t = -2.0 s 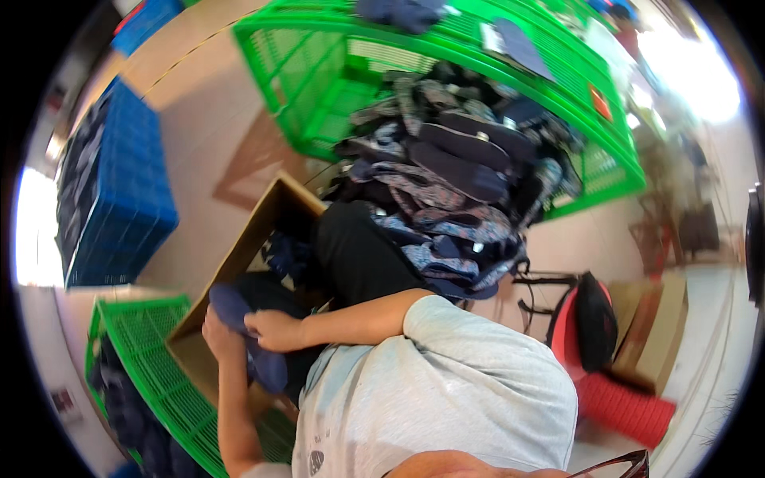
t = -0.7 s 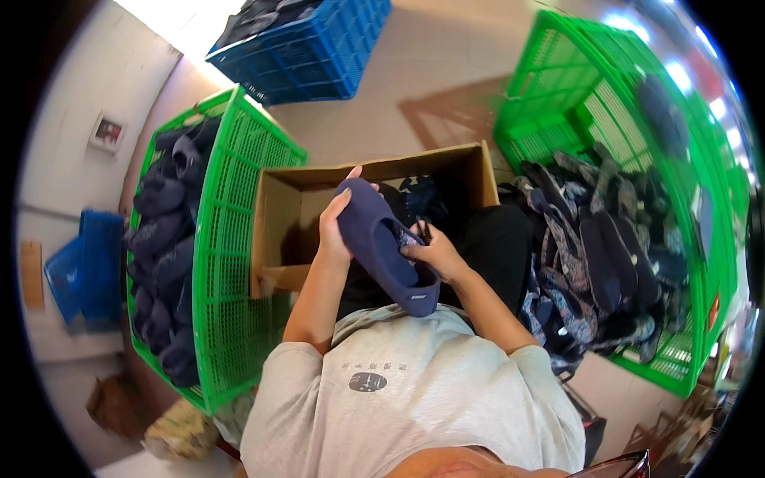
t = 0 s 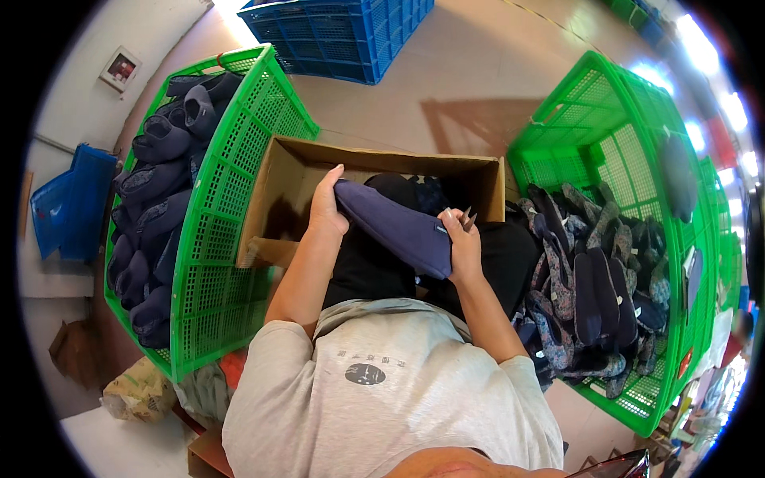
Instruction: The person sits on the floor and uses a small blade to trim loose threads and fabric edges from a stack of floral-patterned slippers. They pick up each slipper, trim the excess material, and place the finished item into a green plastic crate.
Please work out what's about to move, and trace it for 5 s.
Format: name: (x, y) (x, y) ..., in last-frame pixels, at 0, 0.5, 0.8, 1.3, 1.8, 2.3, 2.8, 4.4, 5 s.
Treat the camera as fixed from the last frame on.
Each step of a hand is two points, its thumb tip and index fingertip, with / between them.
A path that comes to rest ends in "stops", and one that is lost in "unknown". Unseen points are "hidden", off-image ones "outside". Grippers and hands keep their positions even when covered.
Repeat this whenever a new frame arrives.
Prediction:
navy fabric slipper: (394, 229) (398, 226) (402, 228) (409, 240) (122, 249) hidden hidden hidden hidden
floral slipper with navy sole: hidden hidden hidden hidden hidden hidden hidden (549, 390) (528, 380)
small thread snips: (466, 221) (474, 239) (468, 255) (503, 238) (511, 237) (539, 332) (498, 386) (535, 374) (515, 371)
left hand: (340, 163)/(346, 174) (363, 172)/(361, 165) (389, 196)/(375, 174) (355, 214)/(360, 207) (156, 249)/(155, 252) (353, 194)/(341, 174) (410, 192)/(410, 172) (425, 211)/(430, 195) (420, 213)/(427, 200)
right hand: (444, 213)/(439, 221) (454, 226)/(450, 232) (452, 239)/(446, 245) (488, 228)/(481, 225) (523, 227)/(518, 224) (537, 322)/(534, 320) (501, 376)/(499, 385) (536, 371)/(541, 372) (519, 384)/(510, 379)

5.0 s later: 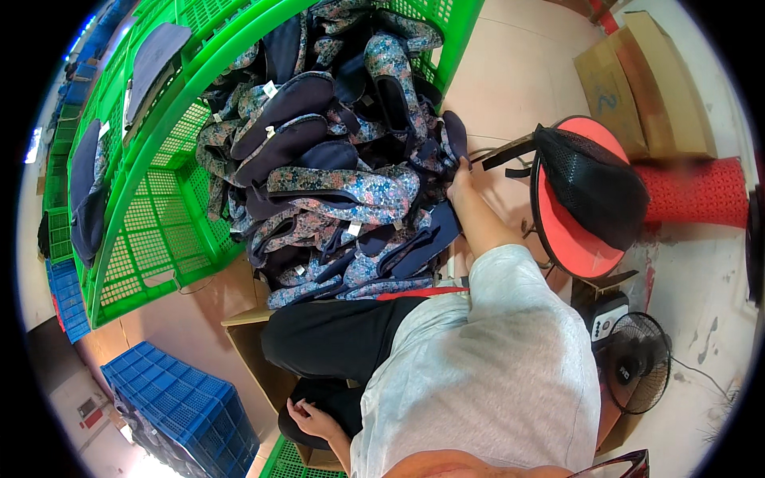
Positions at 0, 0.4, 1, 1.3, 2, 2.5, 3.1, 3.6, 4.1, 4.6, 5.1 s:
floral slipper with navy sole: (452, 142) (449, 140) (453, 136) (435, 109) (287, 131) (230, 353) (353, 444) (356, 437) (353, 445) (348, 442) (348, 448)
small thread snips: (440, 184) (445, 186) (457, 196) (439, 190) (342, 198) (303, 324) (324, 391) (329, 384) (321, 389) (313, 390) (305, 390)
left hand: (302, 404)/(290, 399) (306, 401)/(294, 395) (306, 396)/(294, 390) (306, 399)/(291, 395) (309, 399)/(296, 394) (283, 418)/(283, 402) (350, 438)/(321, 423) (335, 426)/(322, 421) (333, 413)/(330, 416) stops
right hand: (460, 156)/(457, 165) (457, 160)/(452, 163) (470, 173)/(465, 172) (450, 162)/(448, 161) (329, 172)/(334, 164) (302, 346)/(298, 335) (333, 406)/(322, 399) (340, 399)/(327, 390) (327, 398)/(322, 392) (316, 396)/(319, 391) (294, 389)/(298, 384)

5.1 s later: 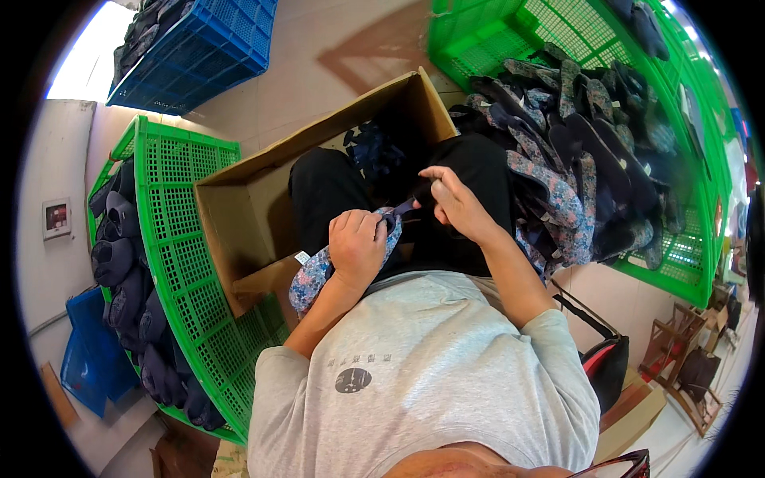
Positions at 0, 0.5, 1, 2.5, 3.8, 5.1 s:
floral slipper with navy sole: (338, 259) (336, 261) (336, 261) (354, 264) stops
small thread snips: (424, 191) (406, 217) (401, 217) (416, 190) (400, 212) (409, 210)
small navy fabric scrap: (404, 208) hidden hidden hidden (400, 187) (386, 158)
left hand: (381, 224)/(379, 219) (383, 223)/(382, 220) (386, 226)/(382, 227) (379, 224)/(384, 215) (395, 193)/(393, 195) (374, 166)/(369, 161)
right hand: (434, 180)/(423, 180) (404, 222)/(408, 218) (401, 218)/(408, 216) (393, 202)/(397, 200) (398, 215)/(404, 219) (411, 206)/(411, 215)

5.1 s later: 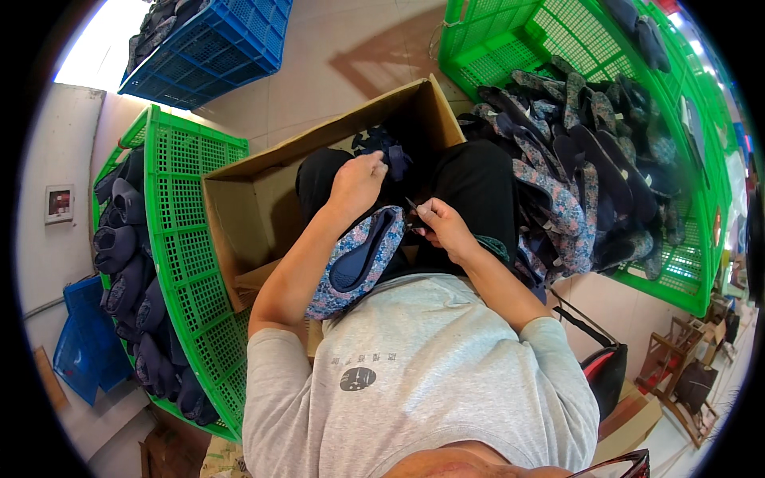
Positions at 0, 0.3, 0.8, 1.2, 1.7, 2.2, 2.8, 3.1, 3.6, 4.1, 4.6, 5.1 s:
floral slipper with navy sole: (356, 261) (356, 261) (359, 263) (352, 260) (351, 254) (386, 215) (395, 229) (395, 245) (405, 262) (386, 231) (355, 233) (351, 231)
small thread snips: (416, 212) (420, 213) (408, 220) (402, 222) (408, 213) (420, 155) (435, 167) (433, 197) (419, 208) (417, 201) (414, 195) (403, 205)
left hand: (383, 167)/(379, 162) (363, 172)/(365, 165) (383, 220)/(381, 210) (381, 222)/(377, 215) (379, 222)/(377, 218) (400, 188)/(398, 180) (391, 187)/(393, 159) (389, 214)/(388, 204) (394, 244)/(408, 239) (380, 230)/(389, 209) (384, 212)/(381, 206) (381, 213)/(375, 211)
right hand: (418, 208)/(417, 217) (422, 211)/(418, 219) (405, 225)/(404, 221) (401, 227)/(404, 219) (390, 226)/(403, 202) (413, 171)/(425, 145) (427, 178)/(423, 161) (429, 212)/(420, 201) (413, 238)/(405, 230) (390, 206)/(389, 203) (408, 201)/(408, 192) (401, 210)/(401, 197)

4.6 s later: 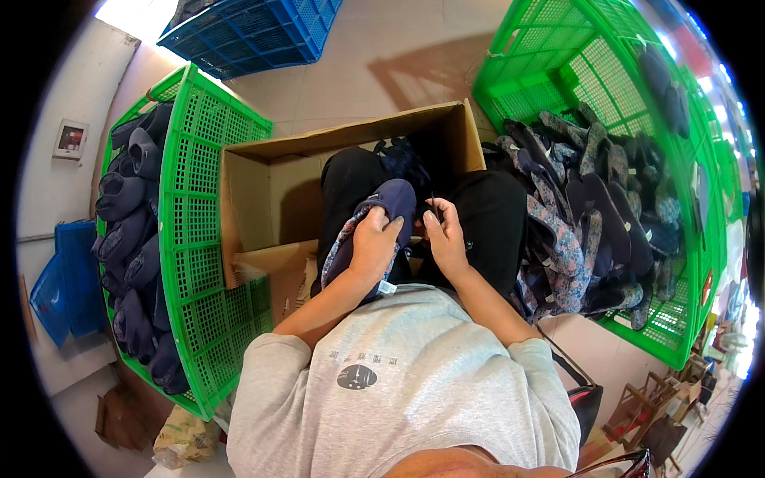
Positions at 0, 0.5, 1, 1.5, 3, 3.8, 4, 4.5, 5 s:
floral slipper with navy sole: (368, 234) (367, 232) (366, 232) (366, 231) (356, 229) (357, 257) (373, 266) (378, 265) (383, 265)
small thread snips: (433, 210) (421, 217) (409, 218) (409, 218) (412, 218) (434, 218) (438, 226) (439, 229) (446, 222)
left hand: (401, 220)/(398, 214) (399, 220)/(394, 217) (399, 226)/(393, 221) (401, 225)/(394, 219) (307, 204)/(290, 186) (367, 240)/(371, 212) (387, 251)/(387, 227) (398, 238)/(401, 227) (413, 224)/(410, 223)
right hand: (426, 214)/(427, 206) (419, 221)/(419, 209) (409, 228)/(411, 211) (409, 226)/(410, 212) (406, 228)/(411, 216) (419, 222)/(413, 231) (421, 234)/(416, 227) (417, 244)/(415, 233) (436, 233)/(431, 228)

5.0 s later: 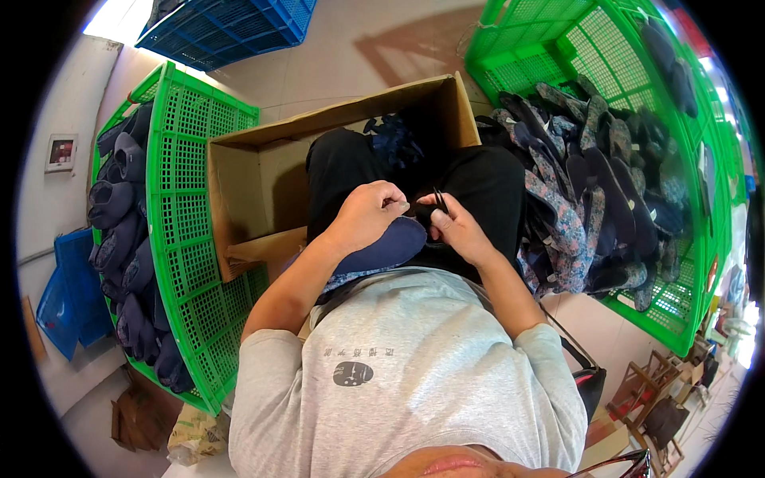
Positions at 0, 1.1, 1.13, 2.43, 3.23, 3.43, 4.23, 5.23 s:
floral slipper with navy sole: (374, 251) (371, 250) (370, 250) (358, 249) (360, 248) (360, 248) (363, 249) (370, 250)
small thread snips: (439, 203) (424, 221) (423, 221) (406, 203) (415, 207) (413, 207) (400, 213) (436, 226)
left hand: (403, 206)/(401, 206) (389, 184)/(389, 181) (385, 180)/(385, 175) (384, 226)/(380, 209) (375, 203)/(374, 202) (379, 208)/(381, 199) (379, 209)/(378, 207) (350, 181)/(350, 167)
right hand: (429, 215)/(423, 209) (424, 227)/(422, 229) (424, 227)/(422, 230) (403, 214)/(404, 202) (417, 215)/(414, 208) (417, 215)/(414, 207) (409, 218)/(409, 211) (417, 246)/(418, 227)

